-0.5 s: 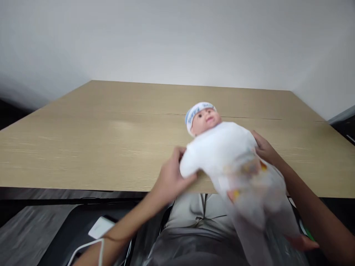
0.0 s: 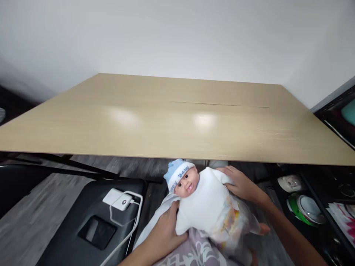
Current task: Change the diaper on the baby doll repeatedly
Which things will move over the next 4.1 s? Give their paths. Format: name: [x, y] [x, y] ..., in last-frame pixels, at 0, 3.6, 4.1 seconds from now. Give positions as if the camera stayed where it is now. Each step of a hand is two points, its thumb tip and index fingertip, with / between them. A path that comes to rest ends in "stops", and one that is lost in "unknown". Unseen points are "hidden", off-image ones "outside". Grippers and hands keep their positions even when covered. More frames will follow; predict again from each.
baby doll in white outfit: [215, 209] [200, 202] [198, 201]
white diaper with orange print: [232, 225] [227, 177] [227, 177]
left hand: [181, 231]/[185, 212] [234, 228]/[239, 209] [229, 233]/[234, 215]
right hand: [225, 183]/[213, 172] [239, 174]/[238, 171] [206, 178]/[199, 169]

